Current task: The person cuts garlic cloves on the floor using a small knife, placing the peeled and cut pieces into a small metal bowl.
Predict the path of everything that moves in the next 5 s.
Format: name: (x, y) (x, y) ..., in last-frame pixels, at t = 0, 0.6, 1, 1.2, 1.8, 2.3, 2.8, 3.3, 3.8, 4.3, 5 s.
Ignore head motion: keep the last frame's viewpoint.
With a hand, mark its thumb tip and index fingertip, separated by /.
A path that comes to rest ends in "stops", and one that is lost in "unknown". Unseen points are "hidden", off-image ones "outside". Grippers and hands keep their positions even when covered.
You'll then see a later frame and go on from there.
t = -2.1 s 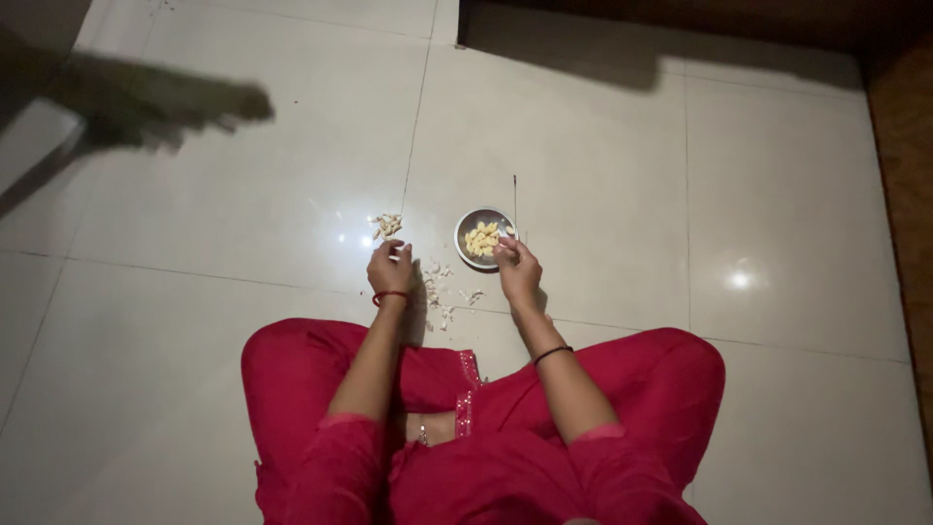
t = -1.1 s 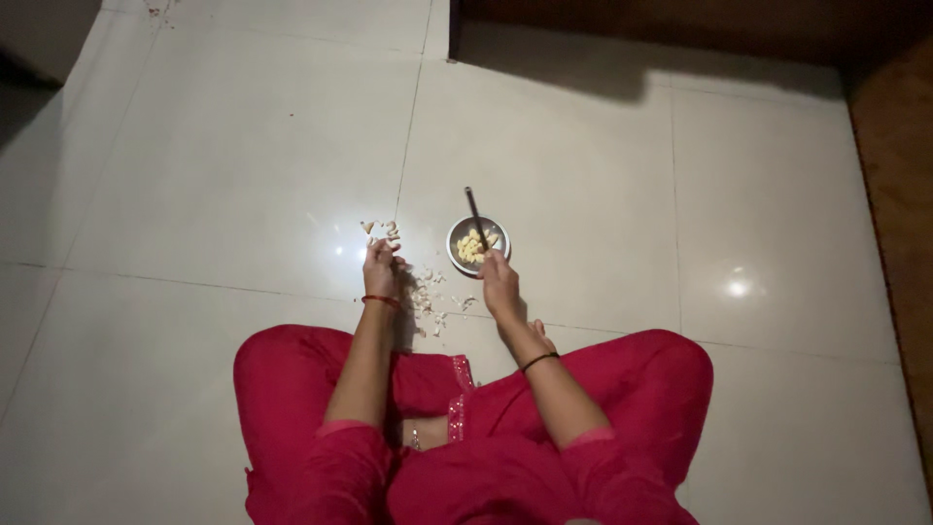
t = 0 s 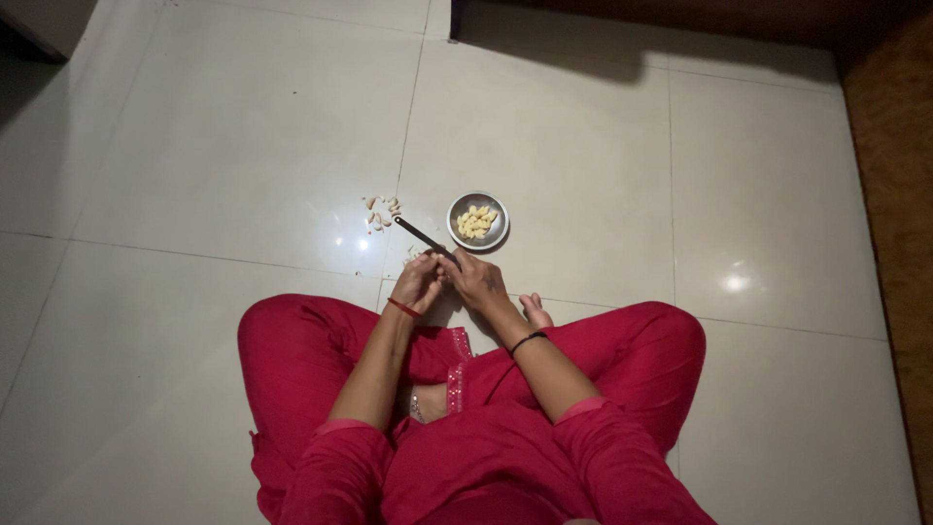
small black-handled knife: (432, 244) (428, 244) (422, 258) (417, 264) (425, 258) (429, 241) (429, 240) (426, 244) (413, 268) (436, 249) (444, 230)
left hand: (435, 256)/(440, 253) (436, 259)/(442, 250) (434, 258)/(438, 249) (428, 253)/(433, 248) (428, 251)/(431, 243) (435, 256)/(437, 249) (435, 254)/(438, 249) (434, 257)/(439, 248) (428, 250)/(434, 245) (420, 247)/(422, 241) (434, 258)/(430, 261)
right hand: (448, 271)/(440, 257) (441, 262)/(456, 261) (440, 265)/(456, 267) (435, 272)/(449, 272) (433, 273)/(455, 267) (440, 259)/(455, 258) (439, 258)/(455, 258) (440, 257)/(458, 263) (430, 273)/(441, 266) (444, 263)/(447, 251) (442, 262)/(444, 256)

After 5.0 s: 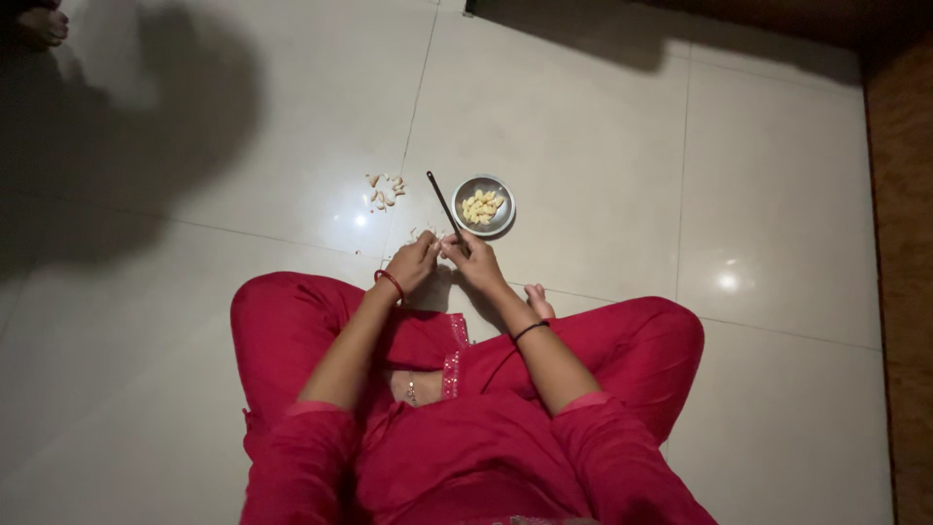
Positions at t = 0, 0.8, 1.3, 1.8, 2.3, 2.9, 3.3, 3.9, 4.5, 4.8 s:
small black-handled knife: (449, 214) (448, 214) (458, 208) (459, 208) (454, 207) (467, 203) (461, 206) (462, 208) (460, 210) (444, 220)

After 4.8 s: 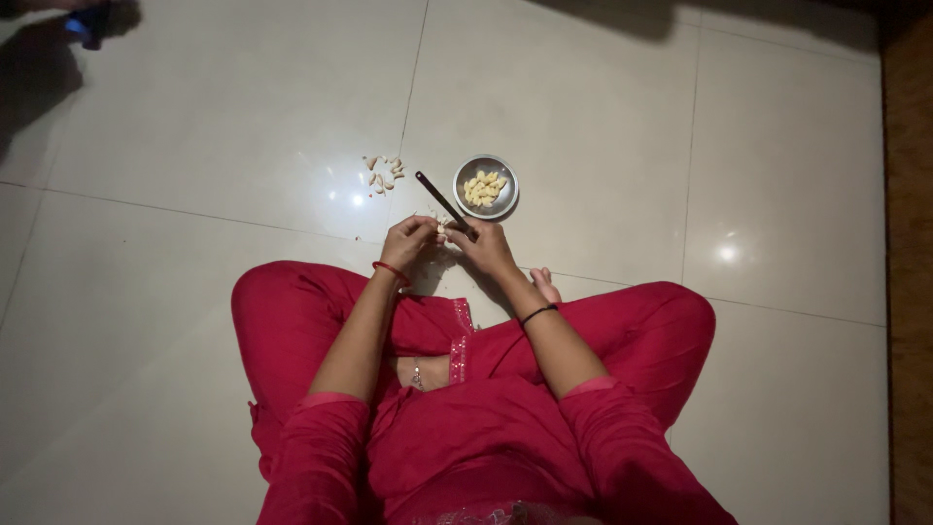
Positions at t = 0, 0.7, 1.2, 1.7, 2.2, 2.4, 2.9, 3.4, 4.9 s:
small black-handled knife: (448, 207) (448, 208) (431, 222) (441, 214) (448, 205) (448, 209) (458, 198) (453, 203) (465, 198)

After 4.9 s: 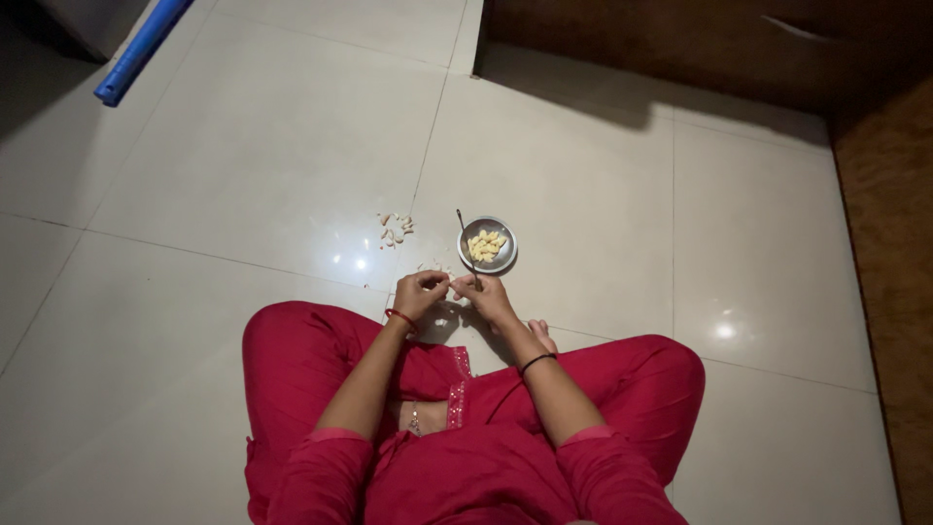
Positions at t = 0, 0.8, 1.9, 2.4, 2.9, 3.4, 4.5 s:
small black-handled knife: (468, 249) (455, 262) (459, 257) (457, 260) (462, 258) (466, 255) (505, 236)
left hand: (445, 284)/(445, 278) (447, 290)/(445, 287) (445, 287)/(447, 284) (447, 289)/(448, 286) (445, 287)/(449, 286) (446, 288)/(452, 281) (461, 295)/(454, 294)
right hand: (455, 285)/(456, 287) (454, 292)/(462, 288) (457, 292)/(456, 296) (458, 290)/(456, 296) (459, 292)/(457, 295) (460, 289)/(459, 287) (491, 264)/(492, 263)

